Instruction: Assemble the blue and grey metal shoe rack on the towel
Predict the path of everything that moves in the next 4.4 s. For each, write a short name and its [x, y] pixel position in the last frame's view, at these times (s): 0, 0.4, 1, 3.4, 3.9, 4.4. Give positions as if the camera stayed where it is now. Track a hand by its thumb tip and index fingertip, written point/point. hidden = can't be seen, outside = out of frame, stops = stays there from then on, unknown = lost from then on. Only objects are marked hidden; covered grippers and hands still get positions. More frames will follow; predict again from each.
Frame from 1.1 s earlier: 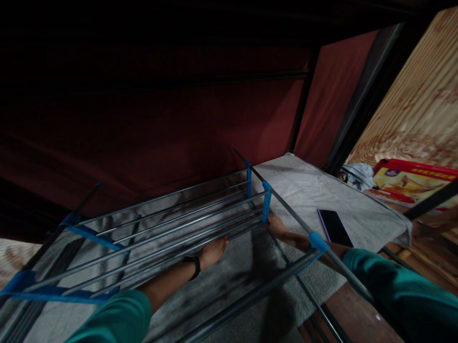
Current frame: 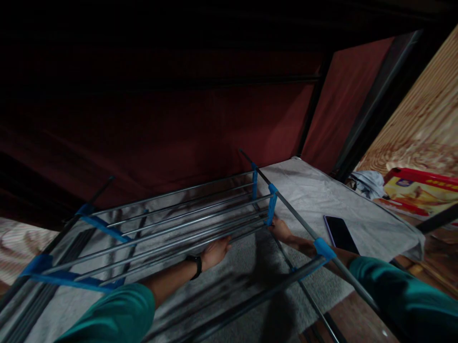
blue and grey metal shoe rack: [206, 240] [205, 242] [183, 259] [205, 242] [200, 250] hidden
left hand: [229, 247]/[232, 245] [213, 252]/[223, 245] [96, 245]/[110, 250] unknown

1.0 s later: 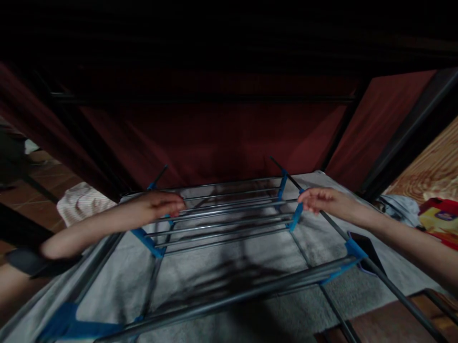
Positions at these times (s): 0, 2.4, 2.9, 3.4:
right hand: [302, 203]/[297, 206] [217, 248]/[219, 252] [243, 260]/[230, 255] [256, 236]/[244, 229]

